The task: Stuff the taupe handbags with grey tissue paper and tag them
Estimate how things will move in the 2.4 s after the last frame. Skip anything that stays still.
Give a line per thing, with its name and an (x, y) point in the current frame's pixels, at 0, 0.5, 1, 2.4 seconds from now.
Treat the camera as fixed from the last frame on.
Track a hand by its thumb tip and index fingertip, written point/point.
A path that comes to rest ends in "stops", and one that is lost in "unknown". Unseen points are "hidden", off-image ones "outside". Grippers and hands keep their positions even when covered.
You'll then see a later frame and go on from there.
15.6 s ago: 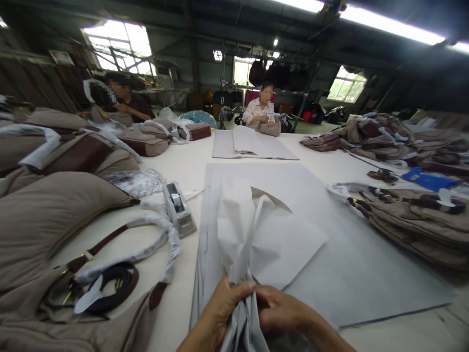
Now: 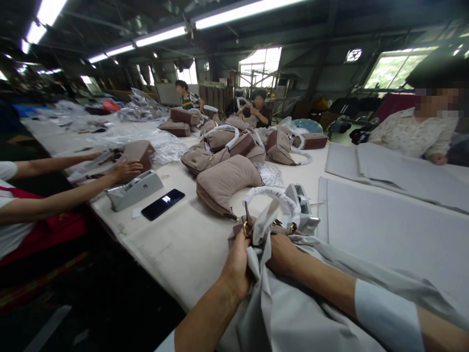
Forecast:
taupe handbag: (253, 249) (252, 249) (265, 261) (260, 292)
grey tissue paper sheet: (308, 303) (315, 270) (348, 291) (335, 262)
left hand: (247, 226)/(267, 231) (268, 275)/(276, 269) (262, 231)/(265, 233) (264, 282)/(249, 269)

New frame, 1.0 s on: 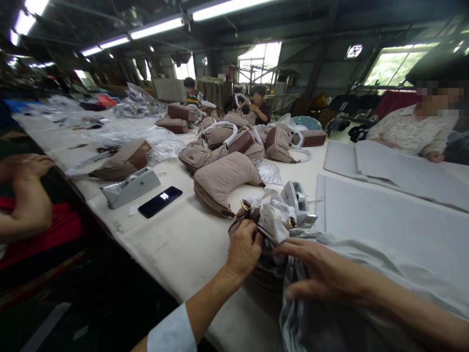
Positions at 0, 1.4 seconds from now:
taupe handbag: (262, 259) (257, 291)
grey tissue paper sheet: (344, 288) (332, 259)
left hand: (259, 229)/(263, 231) (260, 281)/(246, 268)
right hand: (293, 291)/(281, 263) (240, 274)/(236, 275)

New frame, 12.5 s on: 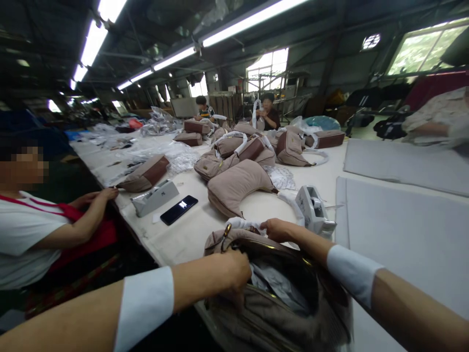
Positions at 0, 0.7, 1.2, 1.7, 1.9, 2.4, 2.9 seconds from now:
taupe handbag: (278, 293) (272, 290) (261, 289) (256, 273) (263, 271) (255, 232) (267, 243)
coiled dark strap with white tag: hidden (253, 258) (259, 278) (262, 263) (271, 270) (262, 226) (273, 239)
grey tissue paper sheet: (407, 244) (407, 244) (407, 244) (407, 244) (407, 244) outside outside
left hand: (241, 300)/(240, 284) (248, 279)/(248, 283) (248, 280)/(244, 280) (244, 242)/(253, 240) (270, 271)/(280, 247) (266, 251)/(285, 234) (294, 284)/(298, 278)
right hand: (271, 240)/(259, 232) (250, 254)/(260, 255) (252, 275)/(258, 268) (282, 280)/(279, 278) (360, 278)/(350, 272) outside outside

